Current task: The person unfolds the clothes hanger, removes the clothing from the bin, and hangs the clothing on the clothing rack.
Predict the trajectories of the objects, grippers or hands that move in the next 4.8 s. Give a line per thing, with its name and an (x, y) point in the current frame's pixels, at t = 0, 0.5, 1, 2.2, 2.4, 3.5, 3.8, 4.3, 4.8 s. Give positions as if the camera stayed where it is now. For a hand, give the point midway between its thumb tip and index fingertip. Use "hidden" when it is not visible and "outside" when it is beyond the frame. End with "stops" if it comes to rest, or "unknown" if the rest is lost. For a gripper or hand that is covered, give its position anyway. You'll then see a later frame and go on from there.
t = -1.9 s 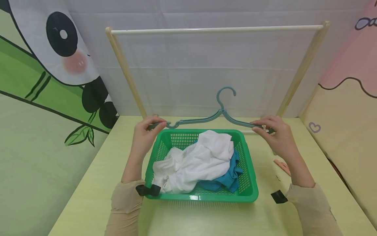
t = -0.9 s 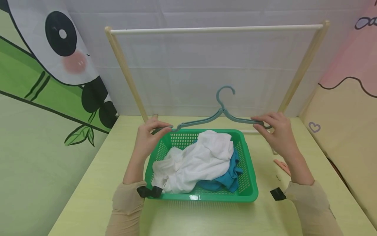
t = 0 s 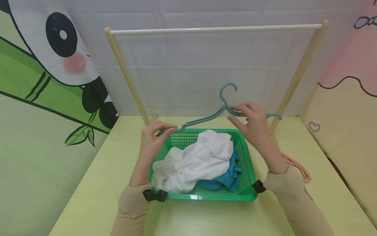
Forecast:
teal folding clothes hanger: (226, 108) (228, 110) (228, 110) (235, 110) (236, 108) stops
left hand: (170, 128) (173, 130) (173, 130) (167, 141) (167, 145) (170, 161) (170, 161) (175, 163) (167, 157)
right hand: (224, 114) (223, 112) (224, 113) (231, 113) stops

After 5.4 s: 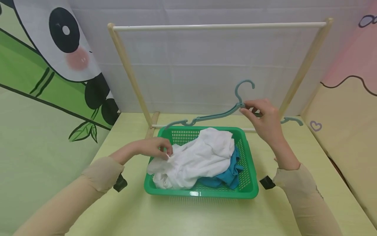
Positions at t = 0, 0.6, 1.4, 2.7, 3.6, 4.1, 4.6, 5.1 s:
teal folding clothes hanger: (240, 106) (242, 107) (241, 109) (230, 108) (224, 109) (226, 105) stops
white shirt: (194, 159) (192, 158) (189, 157) (194, 153) (191, 154) (194, 151) stops
left hand: (163, 157) (161, 147) (158, 139) (175, 127) (181, 125) (182, 118) (180, 123) (182, 122)
right hand: (237, 109) (239, 109) (237, 112) (227, 111) (220, 111) (223, 107) stops

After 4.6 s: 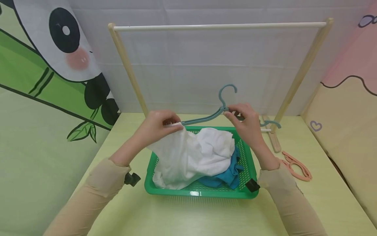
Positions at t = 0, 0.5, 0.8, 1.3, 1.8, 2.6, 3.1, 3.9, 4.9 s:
teal folding clothes hanger: (224, 109) (224, 108) (222, 109) (220, 106) (218, 106) (210, 105) (212, 106) (209, 113) (206, 111)
right hand: (220, 112) (220, 111) (218, 111) (220, 109) (219, 109) (218, 114) (215, 113) (213, 117) (209, 117)

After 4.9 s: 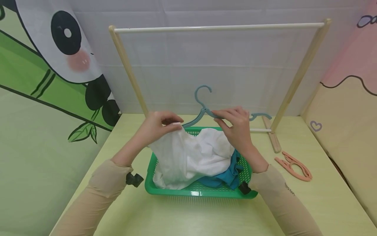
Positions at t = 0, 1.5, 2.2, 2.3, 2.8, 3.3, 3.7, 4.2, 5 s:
teal folding clothes hanger: (204, 110) (201, 114) (197, 110) (197, 110) (195, 109) (194, 108) (190, 106) (186, 106) (182, 104)
left hand: (177, 125) (171, 129) (168, 128) (168, 128) (167, 128) (166, 127) (163, 127) (160, 127) (158, 126)
right hand: (208, 116) (204, 119) (198, 129) (196, 130) (195, 131) (196, 131) (200, 136) (208, 137) (222, 133)

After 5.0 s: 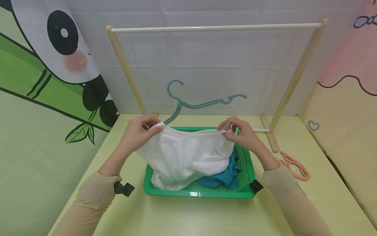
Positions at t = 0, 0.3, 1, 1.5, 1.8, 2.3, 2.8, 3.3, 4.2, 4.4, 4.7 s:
teal folding clothes hanger: (181, 104) (181, 103) (180, 105) (183, 107) (184, 106) (185, 107) (177, 111) (174, 111) (171, 114) (171, 114) (174, 115)
white shirt: (186, 155) (186, 155) (186, 155) (191, 153) stops
left hand: (156, 126) (156, 126) (157, 128) (159, 130) (161, 130) (163, 129) (166, 125) stops
right hand: (220, 133) (221, 134) (222, 130) (233, 117) (240, 109) (238, 111) (236, 114) stops

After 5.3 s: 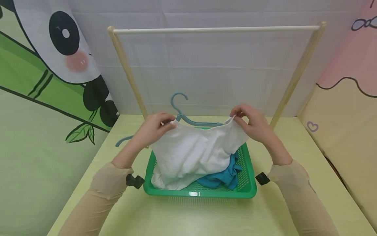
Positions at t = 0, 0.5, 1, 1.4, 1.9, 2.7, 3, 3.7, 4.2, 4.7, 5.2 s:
teal folding clothes hanger: (181, 115) (181, 115) (179, 113) (181, 115) (184, 116) (183, 112) (185, 112) (188, 111) (190, 109) (194, 109) (195, 107)
left hand: (171, 123) (171, 122) (169, 120) (171, 122) (173, 123) (174, 119) (175, 119) (173, 121) (165, 122) (158, 124) (158, 124)
right hand: (227, 117) (221, 116) (222, 119) (228, 117) (216, 116) (207, 121) (206, 124) (209, 121) (213, 119) (216, 119) (217, 117)

